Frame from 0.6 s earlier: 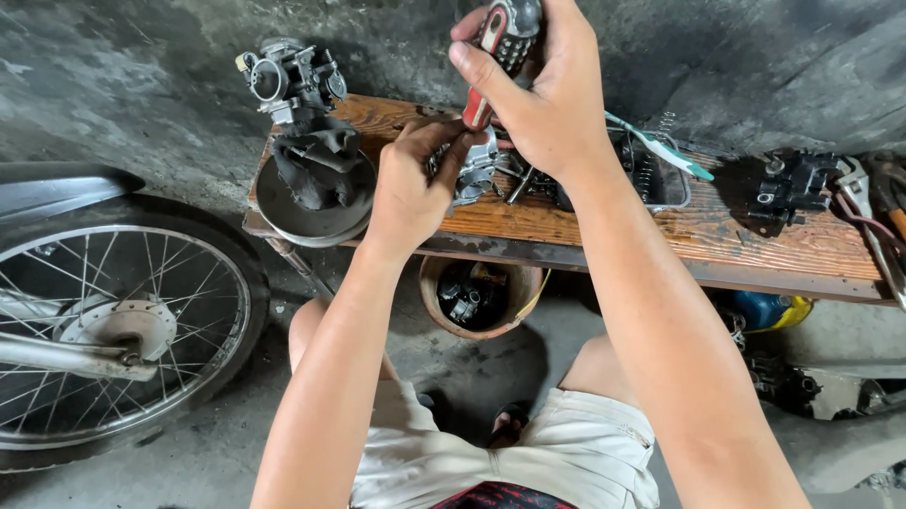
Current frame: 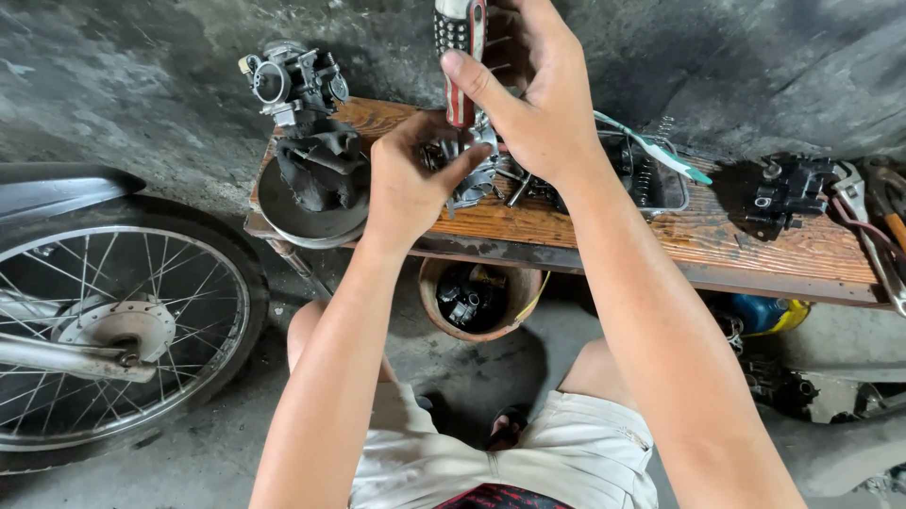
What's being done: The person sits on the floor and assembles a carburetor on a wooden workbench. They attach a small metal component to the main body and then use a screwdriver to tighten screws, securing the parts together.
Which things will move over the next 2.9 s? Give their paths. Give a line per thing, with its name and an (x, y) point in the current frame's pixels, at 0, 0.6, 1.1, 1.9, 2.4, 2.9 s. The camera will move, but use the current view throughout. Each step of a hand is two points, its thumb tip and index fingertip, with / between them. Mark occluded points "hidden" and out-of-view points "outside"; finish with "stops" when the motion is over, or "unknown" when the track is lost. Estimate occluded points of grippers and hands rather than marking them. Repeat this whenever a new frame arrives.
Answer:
red and black handled screwdriver: (460, 49) (493, 58) (450, 54) (463, 54) (474, 58) (471, 63)
left hand: (472, 149)/(463, 136) (496, 129)/(402, 26) (481, 69)/outside (480, 46)/(478, 8) (514, 49)/outside (524, 61)/outside
right hand: (445, 69)/(463, 4) (445, 64)/(467, 2) (519, 141)/(512, 121) (488, 208)/(494, 211) stops

